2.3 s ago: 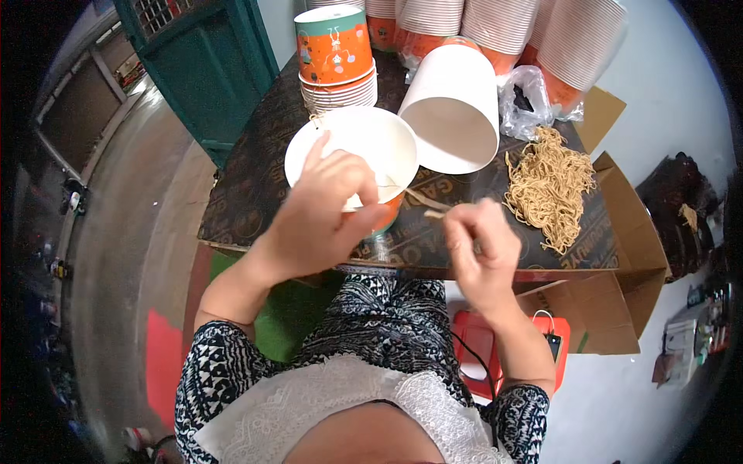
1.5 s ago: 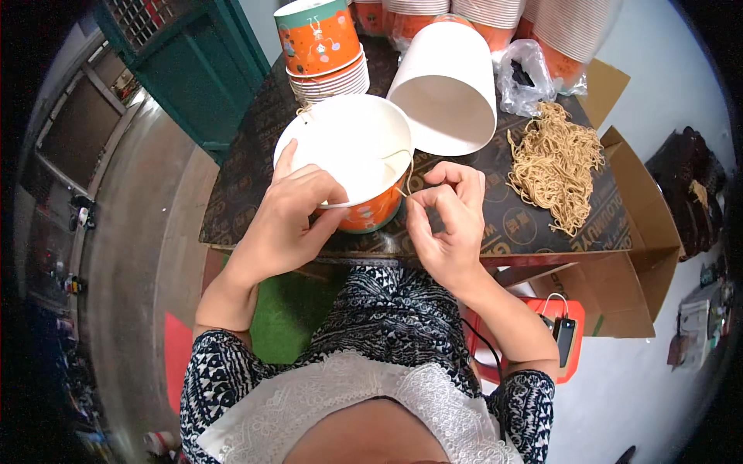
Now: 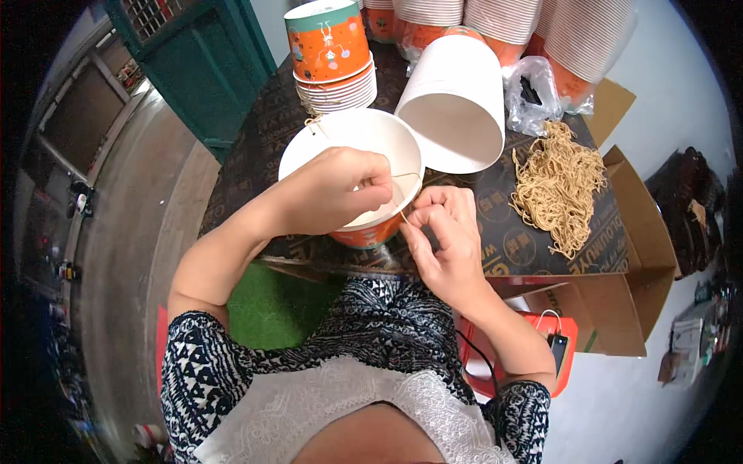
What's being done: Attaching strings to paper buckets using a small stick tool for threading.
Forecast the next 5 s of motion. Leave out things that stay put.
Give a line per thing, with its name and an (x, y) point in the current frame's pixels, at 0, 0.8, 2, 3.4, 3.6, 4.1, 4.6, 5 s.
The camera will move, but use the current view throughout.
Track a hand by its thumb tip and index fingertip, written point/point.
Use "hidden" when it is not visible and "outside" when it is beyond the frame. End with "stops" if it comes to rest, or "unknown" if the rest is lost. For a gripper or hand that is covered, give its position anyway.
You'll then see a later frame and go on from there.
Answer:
orange paper bucket with white interior: (353, 172) (353, 179) (355, 176) (361, 172) (363, 172) (370, 179) (372, 175) (368, 168)
tan string: (416, 181) (431, 195) (421, 184) (403, 192) (401, 197) (403, 202) (407, 187) (390, 164)
left hand: (384, 198)/(375, 200) (404, 214)/(401, 209) (408, 213)/(402, 209) (381, 210)/(380, 204) (384, 217)/(385, 211) (381, 212)/(376, 213) (382, 200)/(378, 198) (402, 221)/(393, 216)
right hand: (407, 227)/(416, 222) (455, 215)/(447, 202) (418, 212)/(422, 203) (414, 209)/(403, 194) (409, 216)/(401, 205) (414, 243)/(414, 232) (417, 234)/(417, 229) (432, 220)/(433, 224)

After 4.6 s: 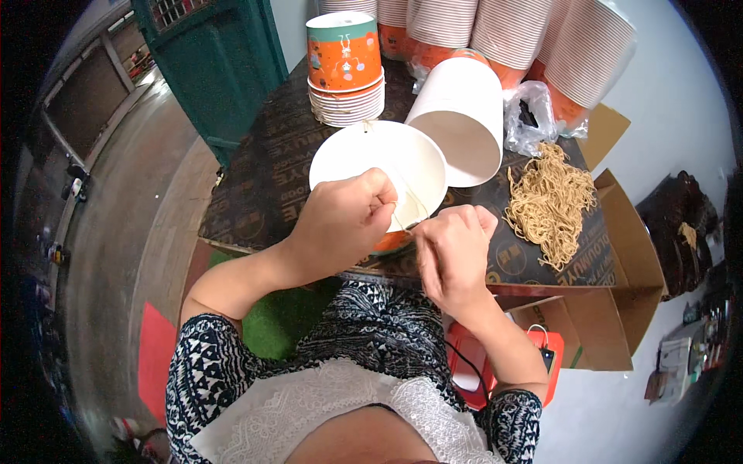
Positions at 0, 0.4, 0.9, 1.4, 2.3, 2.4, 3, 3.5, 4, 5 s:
orange paper bucket with white interior: (380, 181) (376, 174) (386, 175) (387, 174) (398, 183) (401, 183) (392, 188) stops
tan string: (411, 194) (397, 172) (405, 166) (402, 165) (423, 176) (424, 175) (416, 184) (415, 189) stops
left hand: (387, 205)/(383, 203) (404, 225)/(397, 220) (423, 238)/(414, 229) (426, 239)/(415, 237) (426, 214)/(415, 207) (424, 219)/(415, 214) (407, 240)/(410, 239) (405, 245)/(405, 242) (400, 246)/(405, 244) (397, 232)/(406, 227)
right hand: (417, 238)/(419, 232) (432, 226)/(433, 229) (440, 215)/(442, 225) (440, 220)/(442, 230) (449, 249)/(453, 244) (455, 247)/(459, 250) (431, 228)/(439, 228) (425, 229)/(434, 228) (426, 238)/(432, 233) (425, 244)/(429, 237)

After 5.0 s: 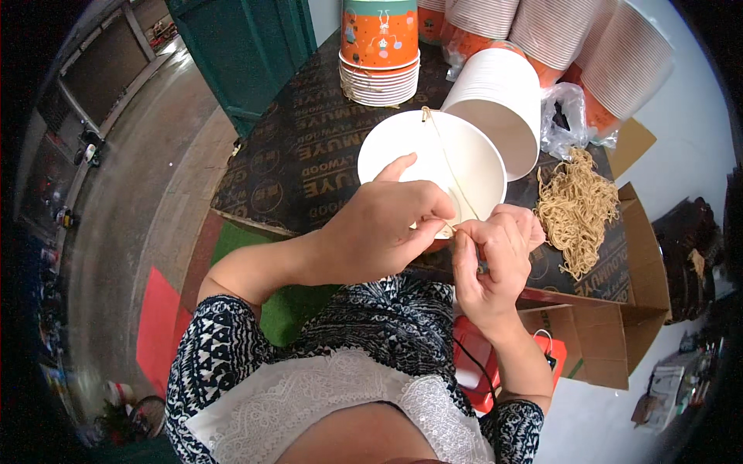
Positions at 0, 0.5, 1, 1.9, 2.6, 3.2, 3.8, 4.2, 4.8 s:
orange paper bucket with white interior: (432, 176) (432, 175) (432, 174) (433, 174) (437, 176) (430, 172) (308, 96) (249, 10) outside
tan string: (456, 183) (457, 181) (457, 180) (459, 180) (493, 198) (495, 203) (334, 169) (288, 64) hidden
left hand: (431, 222)/(443, 218) (435, 243)/(435, 232) (438, 237)/(437, 227) (437, 233)/(439, 227) (419, 217)/(427, 222) (367, 147)/(350, 147) (274, 50)/(269, 49) outside (423, 10)/(414, 12)
right hand: (457, 238)/(464, 231) (456, 237)/(461, 234) (456, 237)/(463, 236) (456, 237)/(463, 236) (491, 251)/(499, 249) (488, 263)/(487, 241) (530, 251)/(524, 249) (523, 258)/(519, 255) (517, 263)/(517, 258)

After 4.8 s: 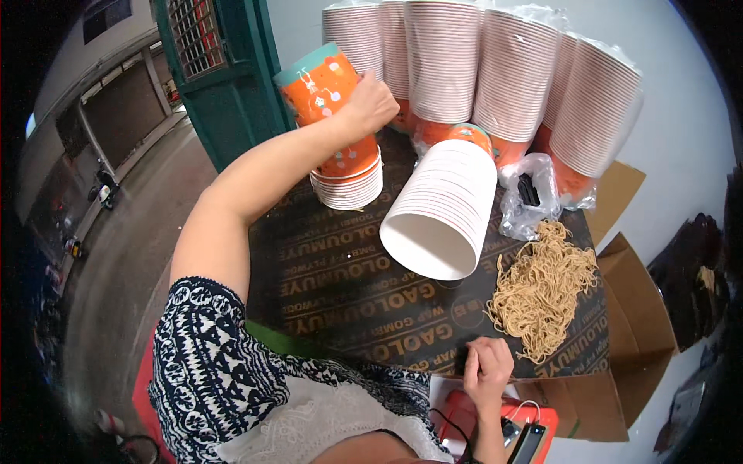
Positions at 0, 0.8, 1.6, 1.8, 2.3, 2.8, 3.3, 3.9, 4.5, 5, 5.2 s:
orange paper bucket with white interior: (323, 88) (327, 126) (343, 136) stops
orange paper bucket with white interior: (430, 244) (430, 244) (430, 244) (430, 244) (430, 244) (430, 244) (430, 244) (430, 244) (432, 245) (425, 260) (395, 288)
green hinged door shutter: (246, 32) (246, 32) (246, 32) (214, 49) (147, 100) (172, 70) stops
left hand: (381, 107)/(374, 110) (374, 135)/(369, 99) (276, 106)/(264, 77) (239, 110)/(218, 84) (219, 155)/(212, 154) (281, 179)/(280, 182) (291, 190)/(291, 190) (338, 228)/(338, 225) (396, 222)/(386, 221) (384, 241)/(380, 235) (345, 251)/(357, 220)
right hand: (472, 351)/(472, 347) (474, 350)/(474, 349) (491, 333)/(489, 335) (495, 332)/(492, 334) (490, 332)/(489, 335) (488, 333)/(486, 336) (488, 335)/(486, 338) (480, 302)/(483, 296) (480, 250)/(491, 255) (474, 278)/(481, 271) (485, 309)/(479, 300)

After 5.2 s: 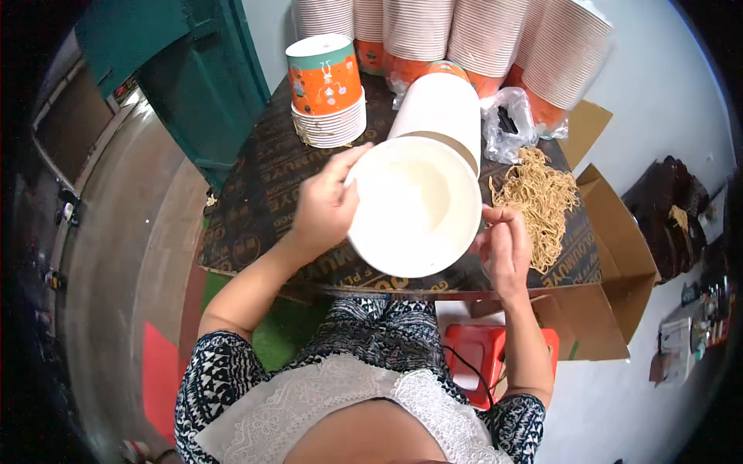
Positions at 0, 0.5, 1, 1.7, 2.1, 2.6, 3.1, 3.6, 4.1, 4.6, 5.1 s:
orange paper bucket with white interior: (414, 206) (333, 194) (342, 197) stops
tan string: hidden hidden hidden hidden (486, 242) (483, 249) (462, 274) (451, 297) (484, 278) (466, 285) (465, 285)
left hand: (353, 181)/(363, 147) (279, 184)/(287, 161) (234, 238)/(252, 236) (437, 275)/(438, 274) (443, 261)/(444, 259) (477, 247)/(470, 251) (393, 298)/(386, 300) (377, 314)/(364, 310) (364, 243)/(361, 248) (358, 209)/(364, 209) (364, 220)/(373, 214)
right hand: (495, 222)/(487, 214) (515, 216)/(516, 214) (508, 222)/(508, 217) (501, 241)/(501, 236) (495, 245)/(496, 242) (489, 254)/(493, 247) (503, 250)/(502, 246) (470, 287)/(458, 248) (410, 263)/(409, 267) (395, 230)/(400, 236) (390, 227)/(395, 231)

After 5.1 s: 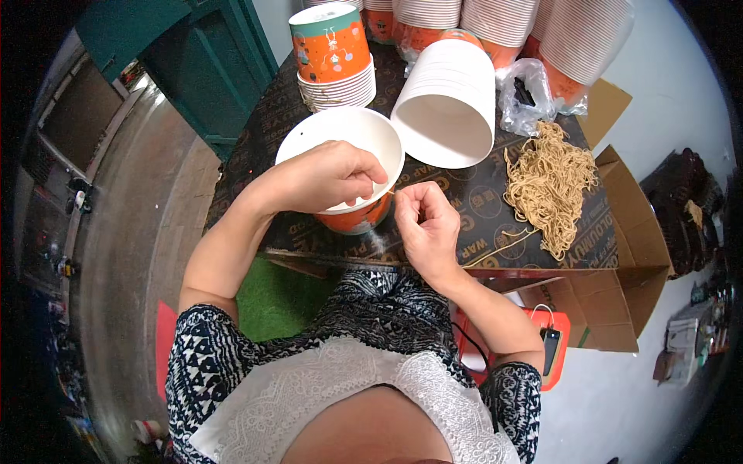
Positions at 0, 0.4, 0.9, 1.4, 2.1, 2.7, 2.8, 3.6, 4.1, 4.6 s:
tan string: (475, 261) (473, 263) (473, 263) (476, 263) (405, 184) (392, 190) (392, 191) (418, 203) (417, 200) (413, 190)
left hand: (368, 189)/(378, 184) (376, 191)/(375, 194) (383, 188)/(373, 194) (392, 191)/(387, 194) (392, 192)/(388, 193) (386, 180)/(392, 173) (384, 180)/(395, 168) (388, 192)/(369, 191) (401, 203)/(398, 196) (401, 201)/(403, 190)
right hand: (396, 198)/(402, 201) (388, 198)/(394, 200) (388, 215)/(388, 216) (389, 213)/(388, 215) (415, 201)/(408, 192) (402, 200)/(403, 185) (403, 200)/(407, 188) (436, 203)/(433, 212) (431, 201)/(427, 207) (424, 188)/(419, 195)

